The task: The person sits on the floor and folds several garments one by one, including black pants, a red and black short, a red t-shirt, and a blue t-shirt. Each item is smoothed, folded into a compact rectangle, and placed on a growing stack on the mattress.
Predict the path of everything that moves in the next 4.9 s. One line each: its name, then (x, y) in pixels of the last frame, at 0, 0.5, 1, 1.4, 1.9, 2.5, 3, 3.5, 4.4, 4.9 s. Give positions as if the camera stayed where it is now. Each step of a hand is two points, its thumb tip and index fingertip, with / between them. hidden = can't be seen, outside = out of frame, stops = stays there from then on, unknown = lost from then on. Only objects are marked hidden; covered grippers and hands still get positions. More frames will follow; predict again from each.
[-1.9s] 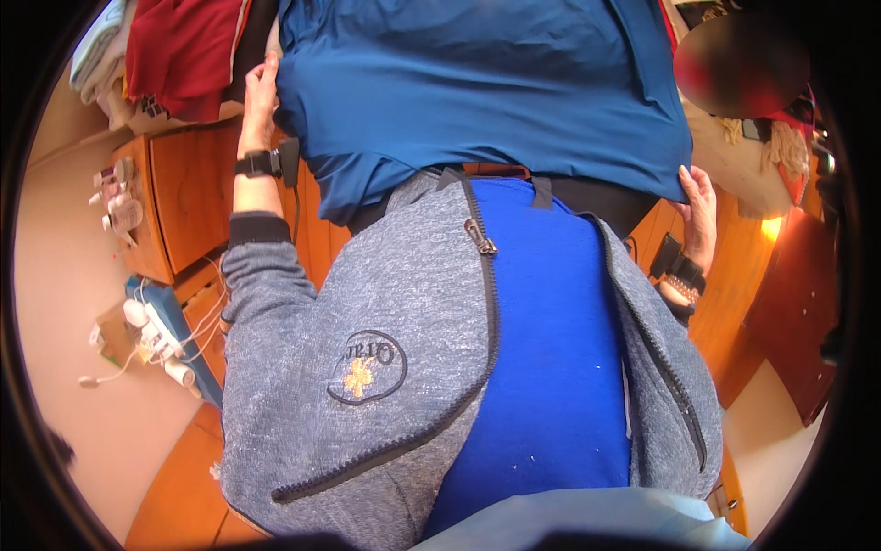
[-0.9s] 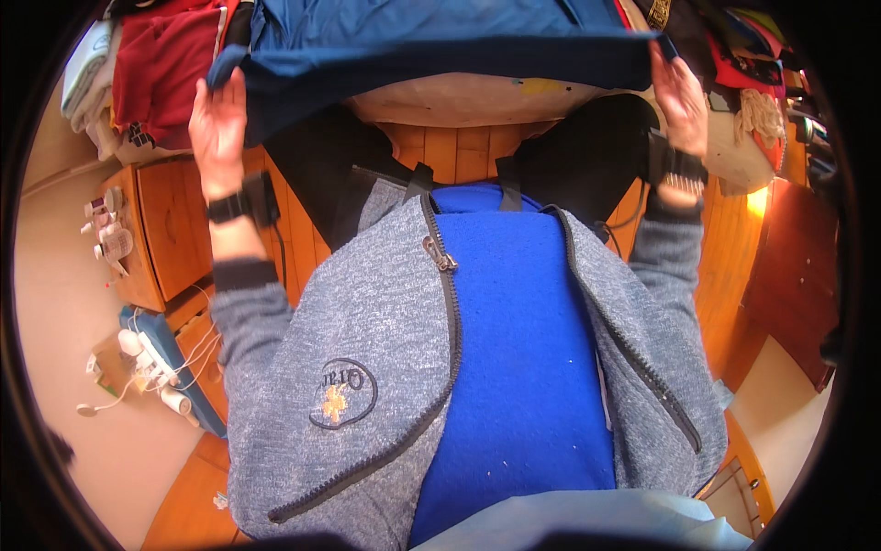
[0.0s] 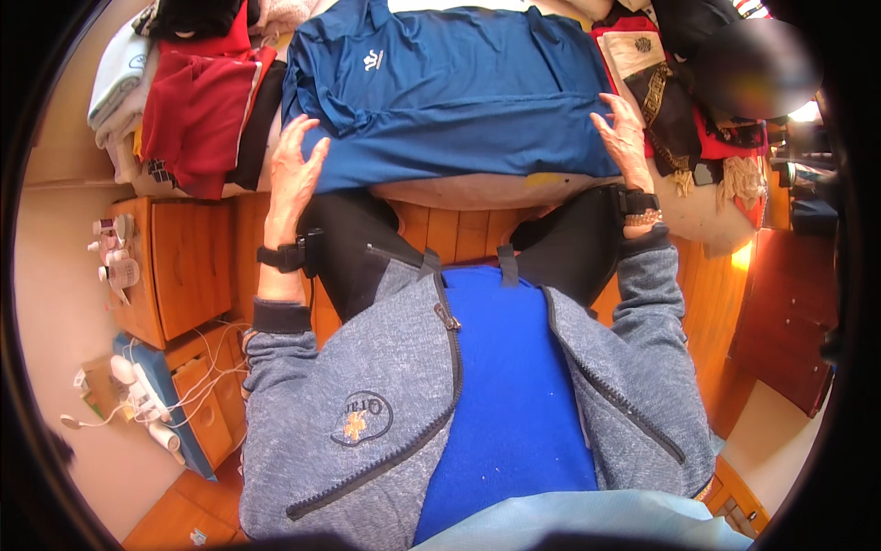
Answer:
blue t-shirt: (454, 99) (454, 99) (456, 110) (456, 103) (470, 136) (466, 130) (450, 136) (456, 134) (494, 96) (484, 96)
left hand: (325, 139)/(313, 124) (326, 60)/(318, 52) (356, 38)/(315, 24) (326, 20)/(321, 21) (311, 142)/(317, 133) (342, 156)/(344, 140) (332, 117)/(319, 104) (317, 113)/(292, 85) (359, 32)/outside (320, 79)/(293, 81)
right hand: (594, 115)/(602, 94) (570, 44)/(574, 31) (558, 43)/(573, 24) (595, 38)/(591, 31) (621, 147)/(610, 129) (615, 128)/(615, 119) (612, 77)/(616, 77) (588, 120)/(593, 84) (646, 146)/(648, 138) (639, 160)/(647, 153)

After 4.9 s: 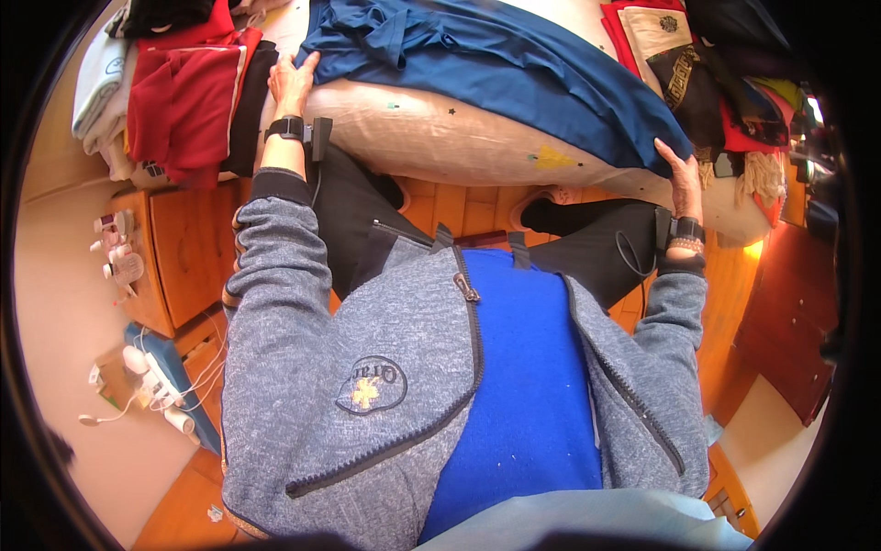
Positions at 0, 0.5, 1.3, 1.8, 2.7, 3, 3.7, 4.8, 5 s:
blue t-shirt: (496, 66) (496, 89) (440, 77) (415, 69) (351, 51) (352, 59) (373, 81) (159, 97) (156, 80)
left hand: (317, 50)/(289, 54) (288, 65)/(269, 64) (339, 61)/(342, 57) (330, 74)/(332, 57) (367, 85)/(377, 87) (349, 98)/(354, 103) (335, 92)/(337, 82) (140, 143)/(133, 149) (152, 111)/(119, 123)
right hand: (659, 142)/(666, 134) (682, 145)/(684, 140) (580, 33)/(570, 5) (498, 73)/(520, 44) (302, 71)/(298, 46) (395, 61)/(408, 41) (410, 99)/(417, 92) (502, 99)/(492, 100) (496, 100)/(486, 100)

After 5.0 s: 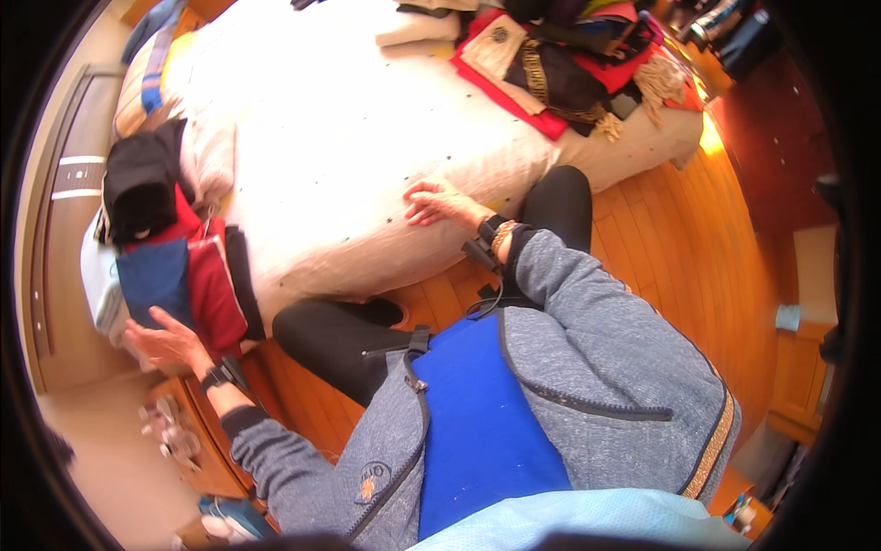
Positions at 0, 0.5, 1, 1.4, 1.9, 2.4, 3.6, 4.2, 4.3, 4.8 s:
black garment with gold patterned trim: (556, 80) (556, 80) (556, 80) (548, 82) (548, 78) (447, 163) (444, 177) (438, 179) (441, 181) (442, 189)
left hand: (161, 306)/(136, 320) (192, 267)/(160, 262) (402, 233)/(374, 186) (393, 236)/(368, 189) (387, 231)/(364, 186) (377, 188)/(363, 180) (404, 206)/(373, 192) (405, 203)/(379, 181) (406, 200)/(386, 178) (416, 231)/(412, 180)
right hand: (412, 195)/(407, 198) (407, 197)/(401, 200) (500, 103)/(512, 73) (510, 101)/(530, 71) (539, 92)/(537, 82) (433, 191)/(419, 172) (575, 98)/(582, 79) (472, 177)/(473, 150) (470, 178)/(467, 160) (464, 236)/(444, 237)

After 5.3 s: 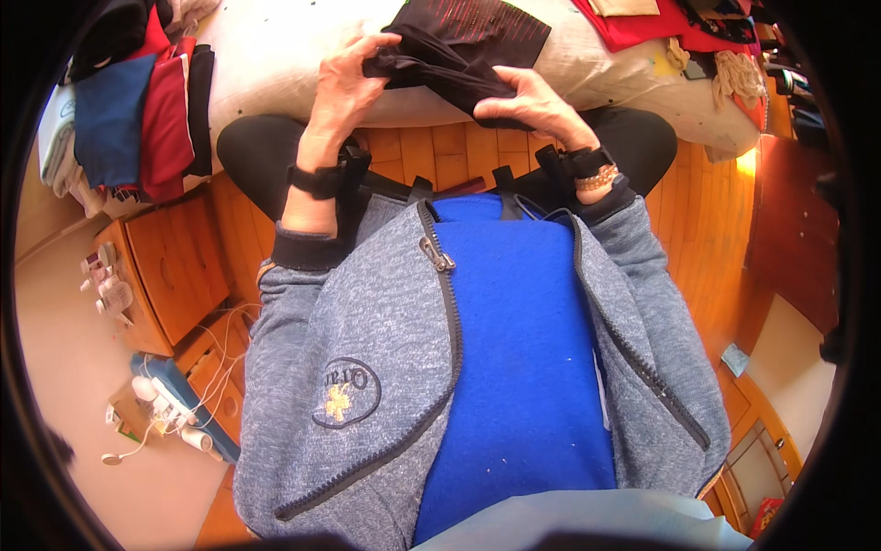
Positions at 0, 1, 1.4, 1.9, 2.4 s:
black garment with gold patterned trim: (461, 55) (436, 76) (419, 82) (433, 56) (454, 71)
left hand: (389, 66)/(404, 39) (363, 94)/(363, 69) (298, 86)/(299, 63) (211, 80)/(203, 70) (356, 49)/(310, 1)
right hand: (476, 101)/(472, 86) (455, 87)/(440, 31) (516, 13)/outside (667, 18)/(659, 1) outside

